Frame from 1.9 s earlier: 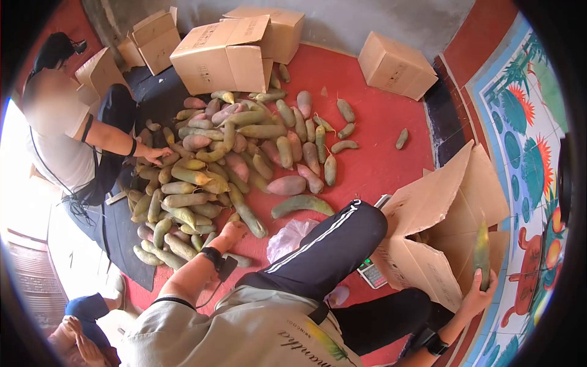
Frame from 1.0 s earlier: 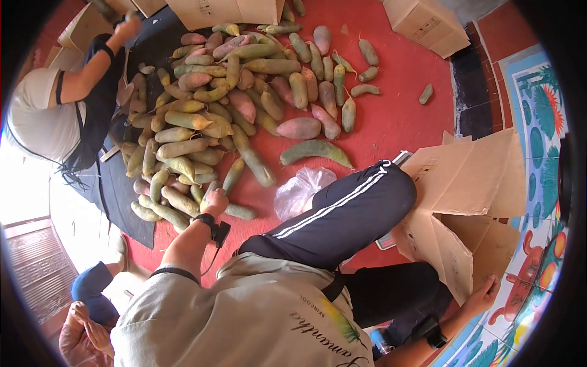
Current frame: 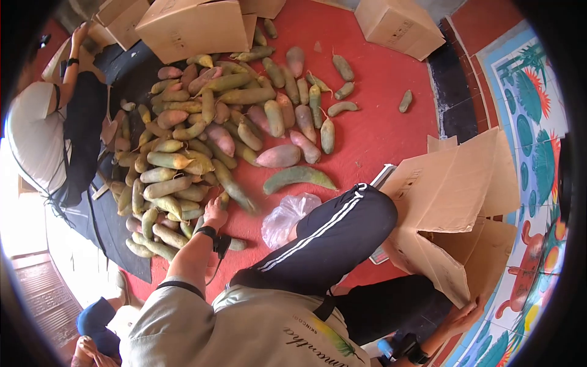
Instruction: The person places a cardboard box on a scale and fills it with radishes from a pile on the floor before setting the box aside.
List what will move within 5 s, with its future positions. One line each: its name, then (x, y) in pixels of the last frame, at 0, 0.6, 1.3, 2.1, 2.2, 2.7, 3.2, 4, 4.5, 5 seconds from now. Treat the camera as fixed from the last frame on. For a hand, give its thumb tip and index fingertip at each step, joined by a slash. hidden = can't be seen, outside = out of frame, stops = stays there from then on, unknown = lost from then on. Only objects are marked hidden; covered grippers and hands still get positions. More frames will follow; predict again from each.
green radish with yellow end and thin root: (223, 199) (228, 196) (239, 202) (250, 209) (246, 204) (243, 170) (267, 185) (256, 192) (243, 197) (237, 179)
left hand: (223, 212)/(218, 197) (226, 207)/(217, 196) (233, 211)/(222, 201) (248, 218)/(242, 207) (249, 210)/(241, 198) (241, 172)/(228, 160) (254, 180)/(239, 159) (254, 191)/(238, 178) (236, 191)/(221, 182) (232, 174)/(221, 170)
right hand: (474, 303)/(483, 296) (467, 300)/(475, 293) (466, 301)/(475, 295) (468, 298)/(476, 293) (469, 297)/(476, 292) (466, 296)/(476, 291) (463, 307)/(477, 305) (451, 324)/(463, 322) (454, 322)/(465, 320) (457, 322)/(468, 320)

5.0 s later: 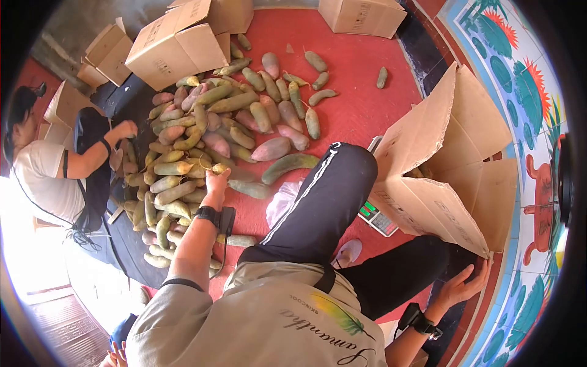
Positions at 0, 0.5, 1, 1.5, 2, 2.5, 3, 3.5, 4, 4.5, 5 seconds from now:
large curved green radish: (289, 164) (289, 164) (289, 164) (297, 162) (301, 157) (257, 129) stops
left hand: (229, 168)/(220, 168) (238, 189)/(237, 186) (268, 192)/(262, 178) (274, 185)/(264, 171) (284, 174)/(275, 176) (247, 154)/(252, 159) (256, 186)/(256, 183) (249, 142)/(253, 137) (294, 139)/(297, 129) (325, 140)/(330, 121) (321, 143)/(322, 121)
right hand: (475, 264)/(487, 260) (475, 259)/(489, 253) (462, 268)/(472, 267) (463, 267)/(473, 264) (462, 266)/(472, 263) (462, 260)/(473, 257) (464, 259)/(474, 254) (463, 264)/(476, 258) (460, 259)/(472, 251) (456, 255)/(467, 245) (423, 238)/(435, 227)

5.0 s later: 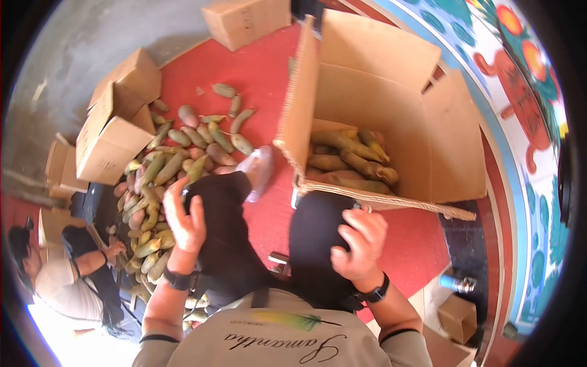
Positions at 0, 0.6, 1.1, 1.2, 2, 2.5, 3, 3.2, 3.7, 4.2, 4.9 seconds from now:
open cardboard box: (376, 124) (376, 124) (376, 124) (376, 124) (381, 127) (368, 128) (367, 128) (366, 129) (365, 127) (378, 129) (390, 137)
pale green radish with orange tip: (148, 248) (148, 248) (148, 248) (148, 248) (148, 248) (148, 248) (148, 248) (148, 248) (144, 239) (132, 215) (343, 136)
left hand: (195, 198)/(186, 180) (200, 202)/(191, 186) (204, 201)/(194, 185) (206, 200)/(196, 185) (183, 219)/(172, 209) (201, 257)/(196, 255) (186, 248)/(179, 245) (173, 246)/(164, 236) (164, 246)/(162, 242) (137, 227)/(138, 225) (337, 128)/(350, 135)
right hand: (333, 246)/(343, 227) (362, 246)/(367, 235) (398, 253)/(402, 247) (405, 250)/(409, 244) (475, 199)/(471, 184) (474, 195)/(466, 182) (479, 195)/(468, 181) (479, 197)/(470, 183) (478, 202)/(467, 191) (469, 204)/(459, 197) (456, 228)/(453, 222)

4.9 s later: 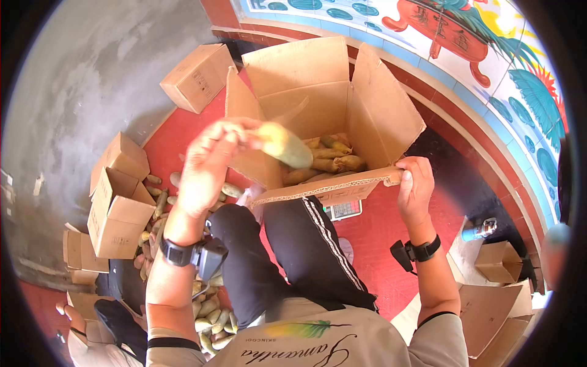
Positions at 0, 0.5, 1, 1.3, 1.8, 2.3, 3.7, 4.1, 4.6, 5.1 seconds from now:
open cardboard box: (316, 128) (324, 120) (335, 127) (354, 131) (460, 216) (468, 280) (454, 279) stops
open cardboard box with printed symbols: (491, 312) (491, 312) (491, 312) (491, 312) (491, 312) (491, 312) hidden hidden (381, 104) (291, 93)
pale green radish with orange tip: (284, 145) (294, 153) (294, 153) (294, 153) (294, 153) (294, 153) hidden hidden hidden hidden
left hand: (232, 137)/(244, 137) (223, 131)/(219, 125) (243, 130)/(248, 136) (256, 131)/(266, 135) (404, 170)/(398, 179) (428, 246)/(419, 253) (260, 180)/(264, 188) (255, 184)/(260, 190) (239, 193)/(244, 194) (210, 199)/(212, 190)
right hand: (405, 169)/(402, 166) (419, 109)/(425, 101) (406, 118)/(408, 125) (430, 157)/(429, 162) (491, 266)/(487, 273) (482, 319)/(480, 325) unknown

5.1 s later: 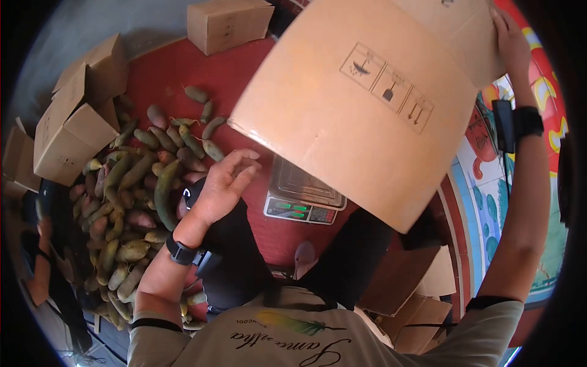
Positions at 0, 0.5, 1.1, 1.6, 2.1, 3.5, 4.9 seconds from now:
open cardboard box with printed symbols: (367, 106) (352, 106) (365, 134) (373, 140) (380, 148) (380, 148) (342, 145)
left hand: (253, 169)/(258, 158) (253, 170)/(257, 164) (271, 172)/(273, 162) (277, 172)/(278, 145) (280, 170)/(277, 145) (286, 168)/(285, 154) (292, 183)/(287, 158)
right hand: (492, 15)/(495, 11) (422, 77)/(424, 71) (410, 193)/(411, 189) (427, 193)/(427, 188) (422, 215)/(419, 218) (376, 270)/(385, 261) (414, 218)/(415, 211)

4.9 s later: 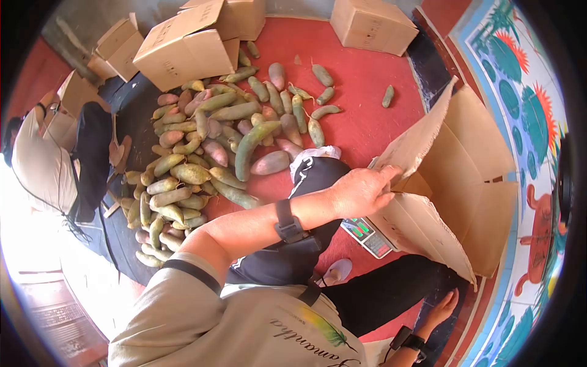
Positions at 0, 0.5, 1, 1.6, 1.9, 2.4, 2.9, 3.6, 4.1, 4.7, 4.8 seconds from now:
open cardboard box with printed symbols: (440, 188) (445, 188) (446, 192) (440, 189) (437, 190) (440, 196) (450, 193) (456, 188) (450, 187) (445, 183) (444, 182)
grey-green oblong radish: hidden hidden hidden hidden (201, 242) (201, 242) (201, 242) (214, 244) (220, 229) (237, 188) (231, 178)
left hand: (388, 197)/(395, 172) (391, 194)/(398, 163) (392, 201)/(406, 171) (398, 203)/(407, 173) (399, 198)/(406, 165) (391, 188)/(397, 158) (208, 197)/(209, 195) (243, 255)/(249, 250) (240, 248)/(241, 246) (239, 191)/(230, 181) (233, 178)/(228, 171)
right hand: (451, 294)/(455, 289) (446, 265)/(450, 259) (448, 265)/(451, 260) (448, 263)/(454, 260) stops

